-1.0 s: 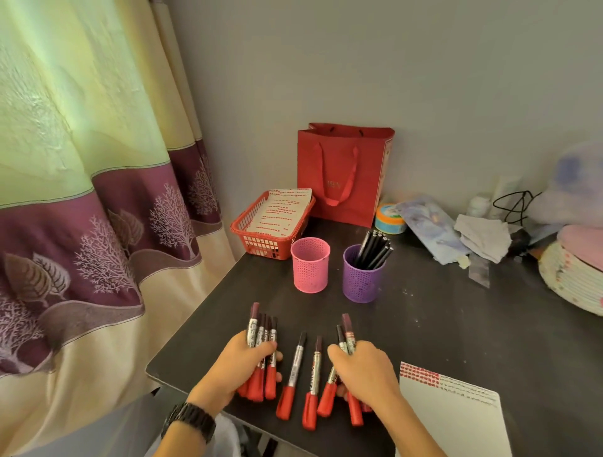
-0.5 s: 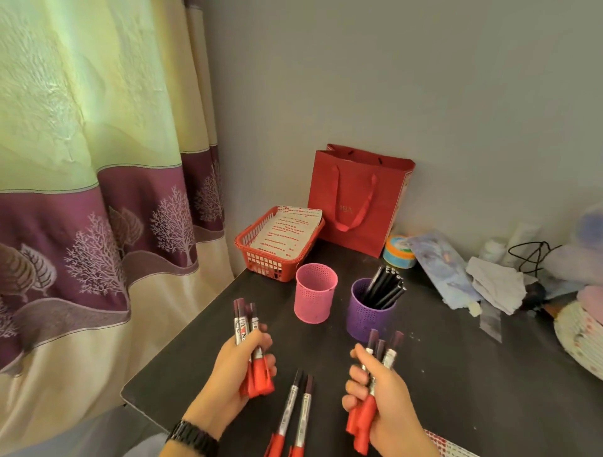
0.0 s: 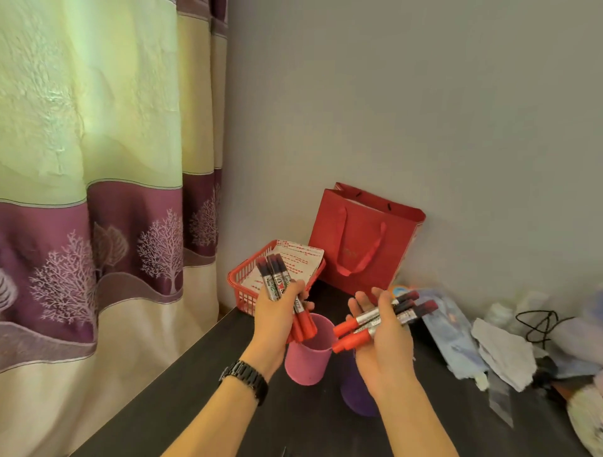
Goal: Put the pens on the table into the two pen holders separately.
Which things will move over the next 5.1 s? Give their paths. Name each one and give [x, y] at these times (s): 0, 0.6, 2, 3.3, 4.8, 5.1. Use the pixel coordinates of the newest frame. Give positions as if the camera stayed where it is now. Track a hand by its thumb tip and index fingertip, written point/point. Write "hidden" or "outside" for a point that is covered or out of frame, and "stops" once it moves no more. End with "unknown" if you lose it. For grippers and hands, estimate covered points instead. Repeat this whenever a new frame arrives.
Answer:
bunch of red-capped markers: [286, 298] [309, 312] [306, 330] [306, 330] hidden hidden
bunch of red-capped markers: [383, 320] [333, 318] [321, 325] [313, 317] hidden hidden
pair of red-capped markers: outside outside outside outside [351, 306] [339, 325]
left hand: [301, 281]/[299, 280] [321, 290]/[317, 281] [322, 365]/[302, 321] [247, 420]/[243, 386] [321, 302]/[329, 293] [319, 300]/[328, 293]
right hand: [380, 293]/[369, 289] [333, 283]/[342, 283] [325, 316]/[330, 306] outside [349, 267]/[342, 294] [326, 292]/[342, 296]

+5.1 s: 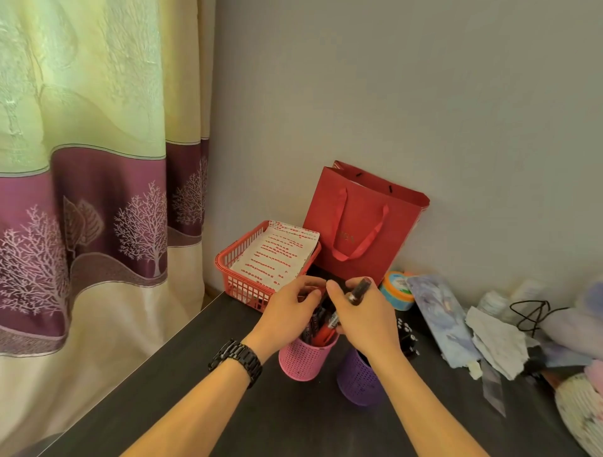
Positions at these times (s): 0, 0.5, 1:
right hand: [327, 281]/[342, 284] [338, 289]/[334, 285] [332, 285]/[338, 299]

